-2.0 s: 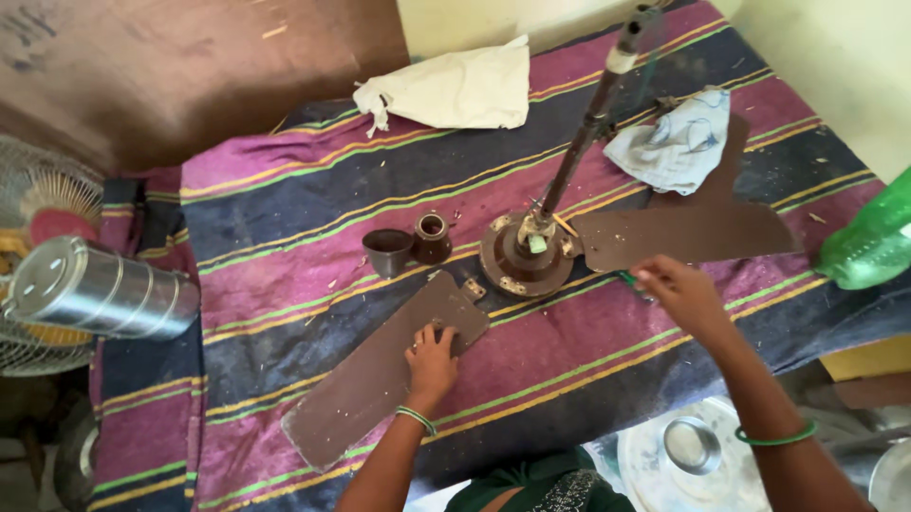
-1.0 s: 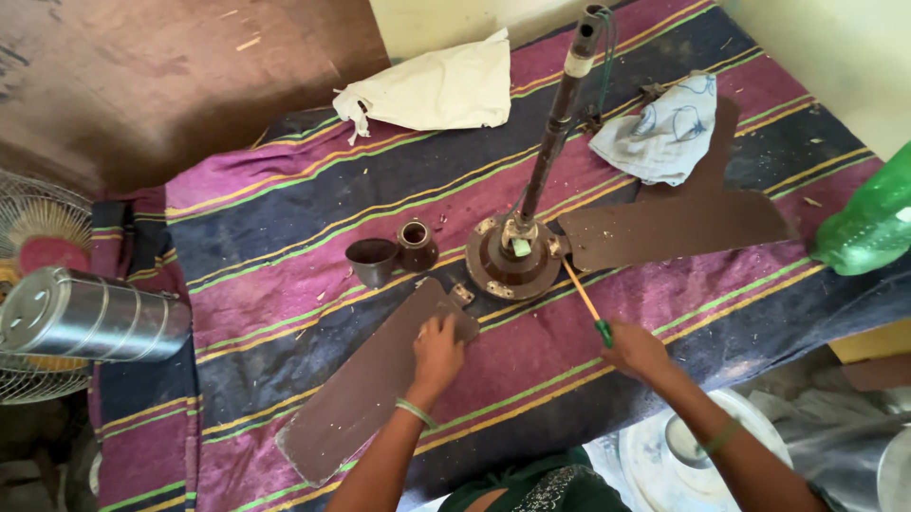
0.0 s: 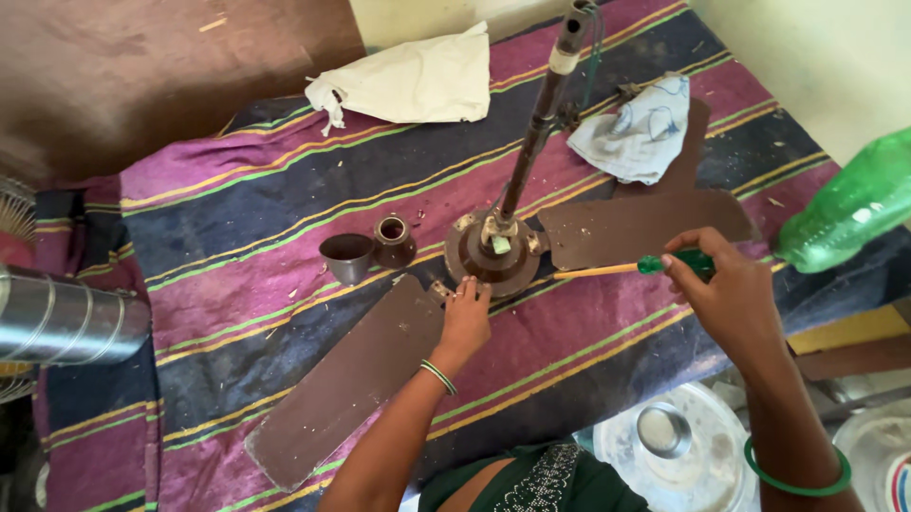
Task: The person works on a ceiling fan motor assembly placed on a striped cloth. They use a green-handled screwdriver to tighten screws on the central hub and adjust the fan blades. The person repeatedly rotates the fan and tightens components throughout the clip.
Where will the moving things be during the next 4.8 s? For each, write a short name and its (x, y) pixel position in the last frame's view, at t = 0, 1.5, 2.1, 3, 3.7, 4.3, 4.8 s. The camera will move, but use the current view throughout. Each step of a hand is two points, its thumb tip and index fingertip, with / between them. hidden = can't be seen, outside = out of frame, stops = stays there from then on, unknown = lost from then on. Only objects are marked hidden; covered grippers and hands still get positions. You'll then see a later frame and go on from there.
green-handled screwdriver: (643, 266) (635, 210) (635, 208) (595, 202) (583, 194) (584, 203) (573, 199)
left hand: (480, 315)/(485, 282) (533, 319)/(528, 313) (529, 318)/(526, 320) (586, 239)/(572, 206) (573, 222)/(566, 223) stops
right hand: (666, 258)/(673, 244) (653, 198)/(665, 180) (654, 195)/(665, 178) (610, 178)/(605, 138) (582, 165)/(596, 158) (572, 181)/(603, 182) (560, 174)/(582, 184)

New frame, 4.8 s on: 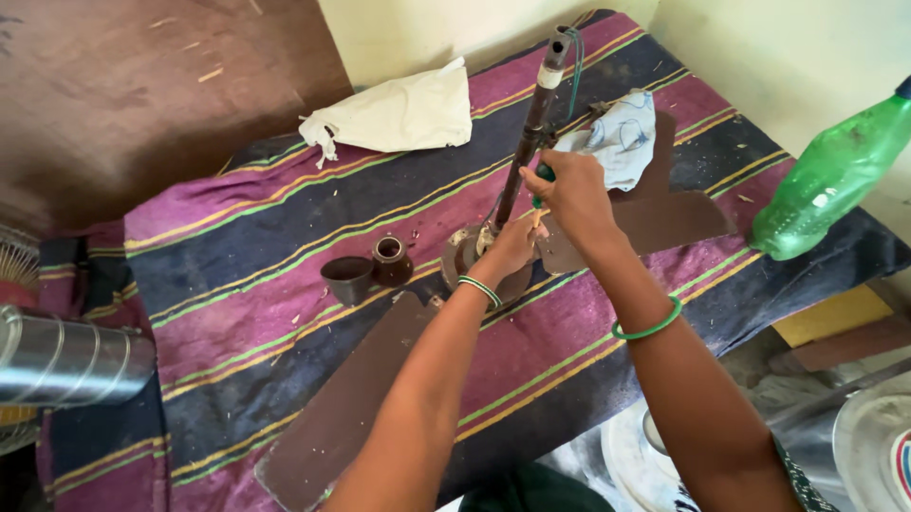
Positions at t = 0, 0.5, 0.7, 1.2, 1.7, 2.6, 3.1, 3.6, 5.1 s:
left hand: (539, 227)/(543, 229) (541, 232)/(540, 226) (536, 226)/(539, 225) (547, 226)/(539, 228) (534, 232)/(539, 232) (547, 224)/(540, 222) (542, 226)/(536, 230) (541, 233)/(529, 229) (529, 228)/(521, 220)
right hand: (522, 173)/(543, 181) (538, 164)/(555, 173) (544, 169)/(561, 177) (555, 168)/(568, 169) (542, 159)/(566, 174) (542, 168)/(545, 159) (540, 165)/(555, 168) (540, 158)/(560, 172) (523, 173)/(544, 160)

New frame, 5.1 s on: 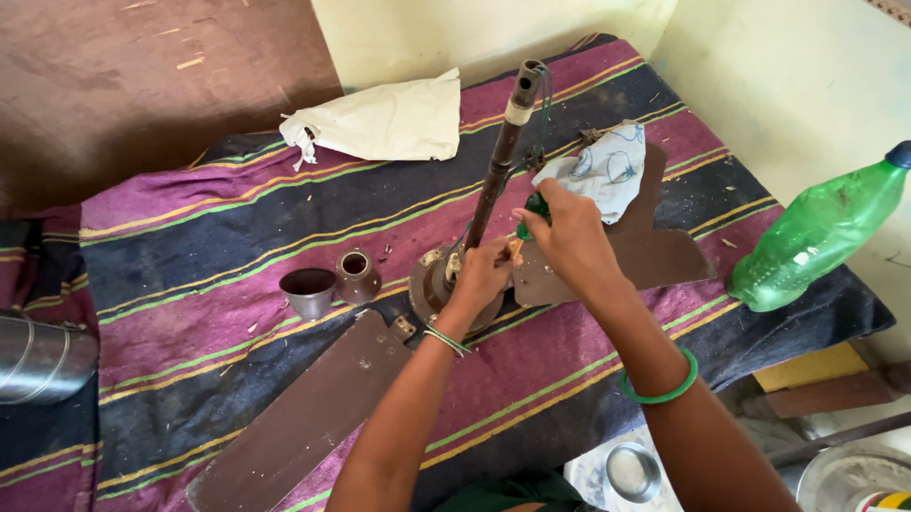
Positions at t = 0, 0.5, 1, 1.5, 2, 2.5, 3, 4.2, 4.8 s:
right hand: (516, 211)/(540, 199) (517, 217)/(525, 196) (533, 224)/(528, 204) (524, 216)/(540, 198) (524, 212)/(548, 199) (514, 214)/(542, 199) (515, 205)/(524, 201) (528, 220)/(555, 199) (527, 223)/(558, 207)

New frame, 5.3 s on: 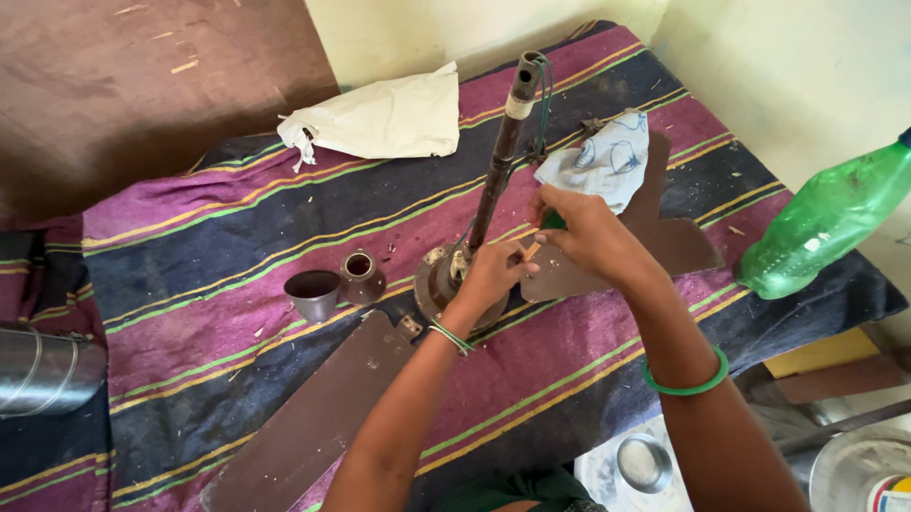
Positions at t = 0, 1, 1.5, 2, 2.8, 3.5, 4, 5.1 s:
right hand: (537, 234)/(539, 213) (534, 211)/(554, 195) (544, 219)/(548, 187) (542, 212)/(555, 197) (525, 227)/(558, 216) (516, 204)/(525, 233) (519, 190)/(532, 219) (548, 187)/(548, 221)

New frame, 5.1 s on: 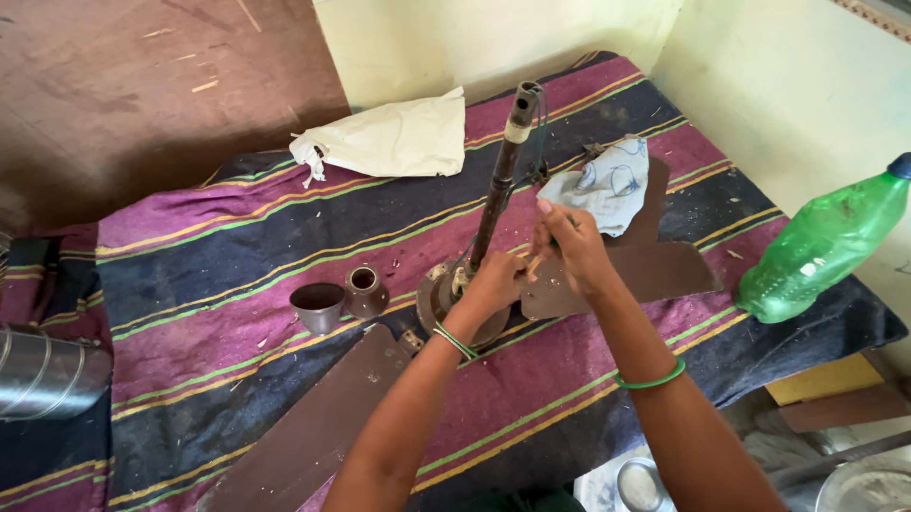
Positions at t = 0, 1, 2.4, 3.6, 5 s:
right hand: (546, 206)/(545, 239) (553, 201)/(549, 233) (556, 191)/(557, 231) (516, 237)/(526, 253) (542, 213)/(541, 245)

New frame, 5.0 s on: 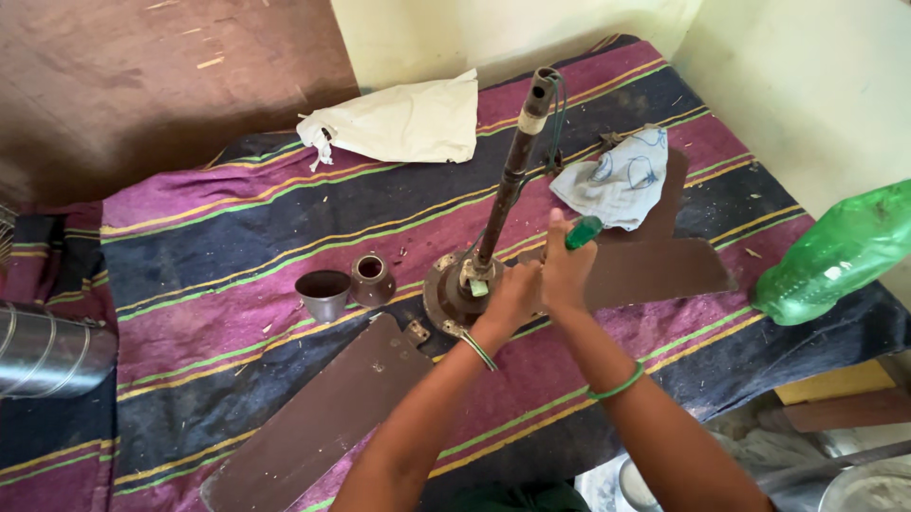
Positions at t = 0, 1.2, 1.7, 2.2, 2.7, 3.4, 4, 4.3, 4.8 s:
green-handled screwdriver: (568, 246) (570, 236) (558, 239) (555, 228) (565, 235) (555, 239) (573, 238) (581, 240) (561, 232)
right hand: (554, 213)/(552, 246) (557, 204)/(553, 233) (535, 213)/(544, 240) (541, 197)/(548, 224) (557, 196)/(550, 228) (530, 222)/(548, 249) (561, 208)/(559, 234) (574, 208)/(567, 233) (542, 209)/(559, 235)

